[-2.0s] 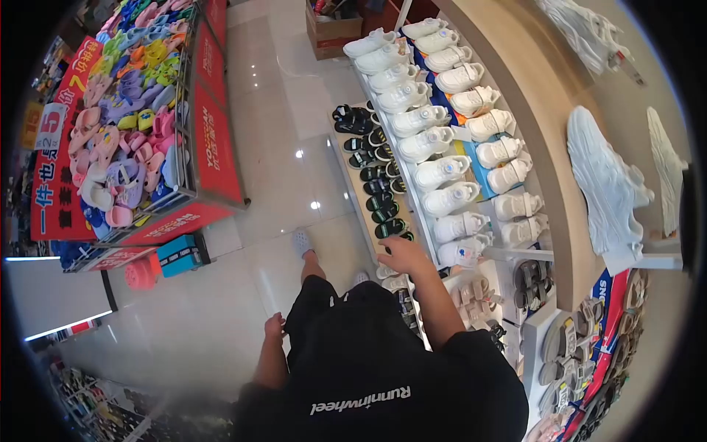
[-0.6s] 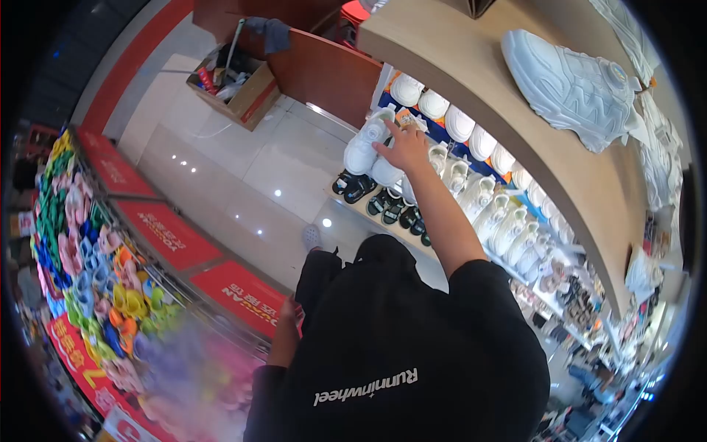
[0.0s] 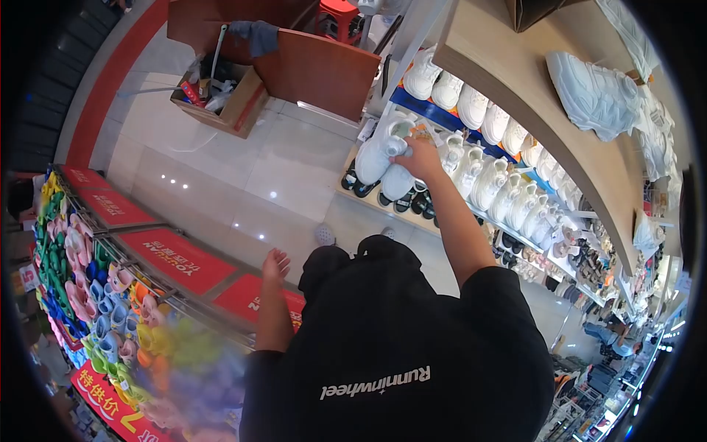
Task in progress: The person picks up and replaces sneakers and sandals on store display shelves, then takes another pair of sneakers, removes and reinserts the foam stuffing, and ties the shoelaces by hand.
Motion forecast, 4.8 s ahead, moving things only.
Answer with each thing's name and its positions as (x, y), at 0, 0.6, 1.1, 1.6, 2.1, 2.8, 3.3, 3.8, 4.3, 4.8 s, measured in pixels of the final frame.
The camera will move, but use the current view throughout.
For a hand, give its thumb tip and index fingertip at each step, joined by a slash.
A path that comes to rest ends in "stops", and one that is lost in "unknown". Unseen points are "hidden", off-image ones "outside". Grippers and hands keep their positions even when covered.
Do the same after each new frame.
white sneaker: (379, 149) (391, 228) (406, 236) (400, 238) (403, 232) (435, 232) (470, 242) (473, 242) (518, 272) (539, 285)
white sneaker: (400, 177) (429, 209) (446, 212) (442, 212) (445, 211) (467, 220) (486, 268) (479, 274) (518, 299) (539, 303)
left hand: (273, 248)/(279, 250) (359, 203)/(405, 198) (389, 218)/(417, 199) (368, 211)/(410, 195) (366, 202)/(424, 191) (407, 201)/(446, 196) (465, 212)/(484, 215) (474, 212)/(485, 223) (521, 249)/(526, 256) (543, 266)/(547, 269)
right hand: (392, 162)/(400, 145) (423, 259)/(426, 238) (440, 271)/(445, 250) (443, 273)/(443, 250) (442, 270)/(441, 244) (475, 265)/(475, 238) (510, 259)/(503, 246) (503, 265)/(499, 248) (539, 294)/(538, 280) (558, 299)/(555, 288)

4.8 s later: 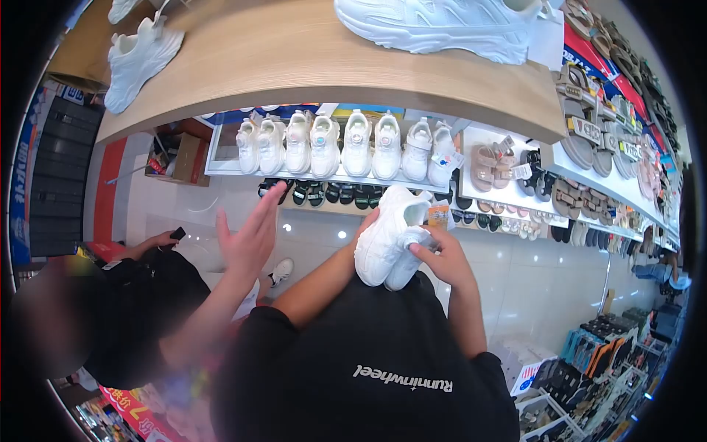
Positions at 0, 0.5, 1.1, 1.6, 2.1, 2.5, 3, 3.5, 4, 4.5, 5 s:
white sneaker: (383, 235) (375, 230) (393, 244) (379, 254) (287, 226) (195, 211) (201, 155) (205, 154) (208, 153) (208, 153) hidden
white sneaker: (405, 263) (406, 257) (411, 272) (396, 281) (324, 253) (235, 228) (232, 162) (226, 153) (228, 157) (228, 157) hidden
left hand: (378, 205)/(409, 208) (365, 201)/(396, 197) (375, 219)/(409, 224) (354, 241)/(384, 243) (278, 230)/(301, 225) (204, 229)/(218, 209) (212, 172)/(204, 165) (212, 171)/(208, 162) (237, 239)/(242, 249) (295, 237)/(293, 239) (446, 249)/(441, 246)
right hand: (411, 250)/(413, 233) (404, 241)/(405, 223) (420, 255)/(420, 239) (406, 264)/(404, 252) (311, 234)/(315, 225) (205, 210)/(213, 199) (204, 156)/(209, 142) (215, 179)/(208, 156) (276, 237)/(283, 227) (363, 279)/(371, 269) (450, 302)/(447, 303)

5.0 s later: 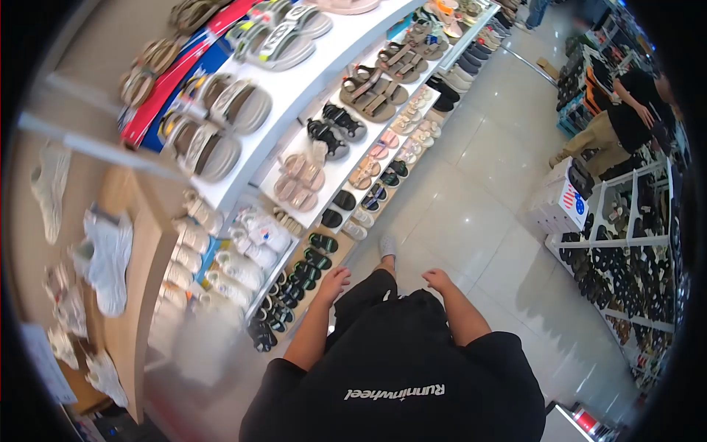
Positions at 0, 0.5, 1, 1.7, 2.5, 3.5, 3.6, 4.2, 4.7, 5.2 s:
taupe strap sandal: (431, 42) (431, 42) (431, 42) (431, 42) (431, 42) (469, 68) (470, 72) (478, 73) stops
taupe strap sandal: (421, 49) (421, 49) (421, 49) (421, 49) (421, 49) (479, 69) (479, 74) (479, 75) (477, 71) (483, 68)
left hand: (346, 269)/(347, 268) (413, 142)/(408, 143) (464, 114)/(456, 117) (442, 46)/(426, 41) (446, 43)/(434, 36) (499, 58)/(489, 61) (498, 61)/(489, 64) (500, 72)/(492, 72) (500, 63)/(494, 71) (499, 61)/(498, 72)
right hand: (420, 274)/(423, 275) (477, 265)/(474, 271) (534, 177)/(530, 185) (520, 101)/(519, 108) (510, 72)/(510, 78) (490, 48)/(487, 48) (491, 52)/(487, 52) (496, 59)/(497, 58) (494, 58)/(495, 62) (494, 58)/(490, 63)

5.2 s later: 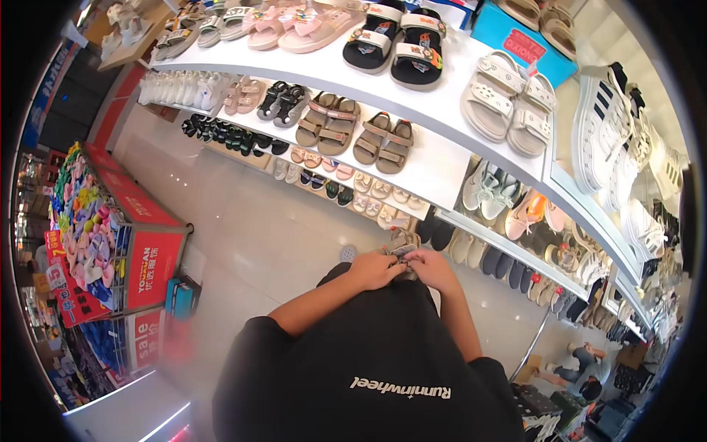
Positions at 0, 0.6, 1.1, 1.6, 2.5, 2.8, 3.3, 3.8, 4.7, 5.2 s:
taupe strap sandal: (405, 248) (407, 250) (420, 269) (404, 242) (401, 251) (403, 276) (394, 257) (396, 255) (400, 244) (398, 254)
taupe strap sandal: (393, 245) (392, 247) (360, 261) (383, 269) (395, 226) (397, 248) hidden hidden hidden hidden
left hand: (404, 268)/(393, 268) (395, 263)/(390, 269) (376, 260)/(371, 267) (394, 253)/(389, 260) (378, 259)/(374, 252) (380, 273)/(377, 268) (384, 266)/(373, 267) (389, 263)/(382, 265) (393, 251)/(389, 250) (393, 261)/(385, 263)
right hand: (412, 262)/(407, 257) (400, 277)/(408, 264) (417, 279)/(426, 276) (396, 260)/(399, 252) (432, 218)/(431, 215) (459, 219)/(459, 218) (397, 259)/(410, 232) (401, 264)/(409, 238) (411, 256)/(423, 230) (411, 257)/(412, 246)

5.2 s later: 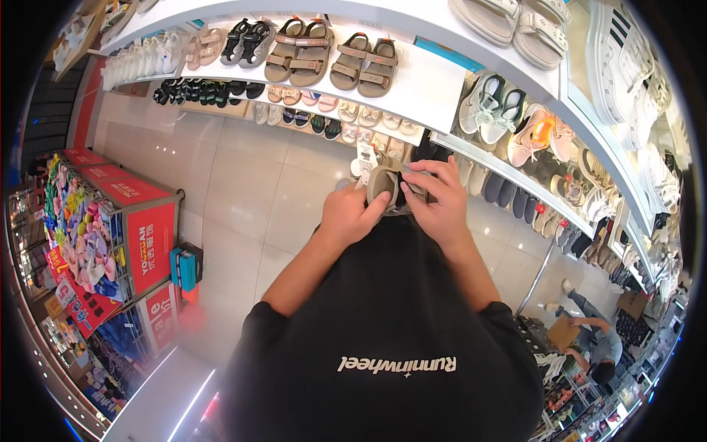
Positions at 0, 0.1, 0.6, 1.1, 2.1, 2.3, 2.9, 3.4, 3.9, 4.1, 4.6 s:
taupe strap sandal: (392, 186) (390, 187) (385, 189) (384, 189) (389, 190) (404, 195) (454, 208) (480, 242) (478, 233) (473, 225) (460, 205)
taupe strap sandal: hidden hidden hidden hidden (391, 166) (402, 163) (447, 177) (480, 215) (484, 201) (477, 188) (449, 170)
left hand: (386, 195)/(377, 197) (383, 195)/(373, 199) (377, 191)/(370, 199) (374, 189)/(374, 191) (366, 186)/(364, 192) (384, 192)/(383, 187) (431, 216)/(432, 198) (465, 240)/(460, 229) (468, 227)/(465, 217) (462, 219)/(461, 208) (439, 193)/(425, 192)
right hand: (405, 188)/(406, 176) (403, 189)/(405, 182) (387, 205)/(391, 189) (383, 212)/(387, 180) (418, 207)/(415, 189) (435, 200)/(431, 192) (513, 184)/(493, 187) (527, 209)/(512, 212) (498, 228)/(488, 225) (494, 216)/(484, 213) (501, 195)/(498, 192)

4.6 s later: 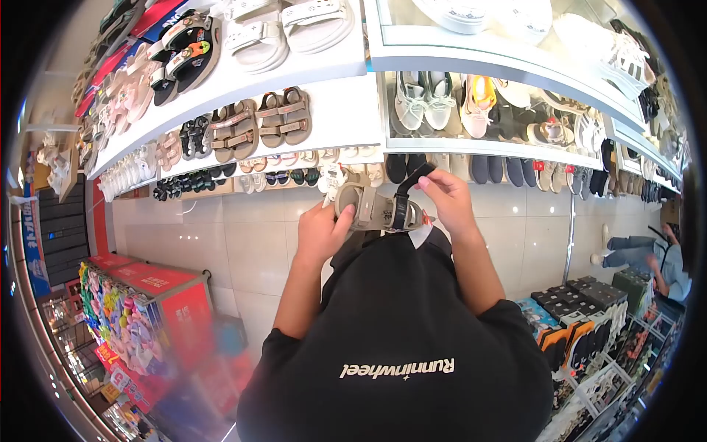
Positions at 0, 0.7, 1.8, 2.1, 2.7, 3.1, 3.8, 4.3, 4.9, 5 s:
taupe strap sandal: (379, 210) (403, 204) (392, 210) (389, 215) (377, 211) (363, 197) (369, 193) (331, 199) hidden hidden
taupe strap sandal: (357, 182) hidden hidden hidden hidden (368, 225) (301, 176) (293, 161) (284, 176) (277, 177)
left hand: (351, 209)/(345, 212) (374, 201)/(367, 205) (364, 204)/(350, 218) (362, 207)/(351, 224) (351, 208)/(344, 224) (341, 213)/(344, 214) (314, 208)/(272, 174) (306, 210)/(285, 185) (283, 213)/(285, 204) (273, 217)/(264, 199)
right hand: (422, 181)/(418, 179) (435, 212)/(429, 204) (420, 212)/(416, 205) (418, 219)/(412, 212) (394, 221)/(399, 195) (383, 203)/(389, 180) (373, 182)/(382, 167) (338, 193)/(342, 162) (333, 149)/(309, 148) (319, 153)/(303, 150)

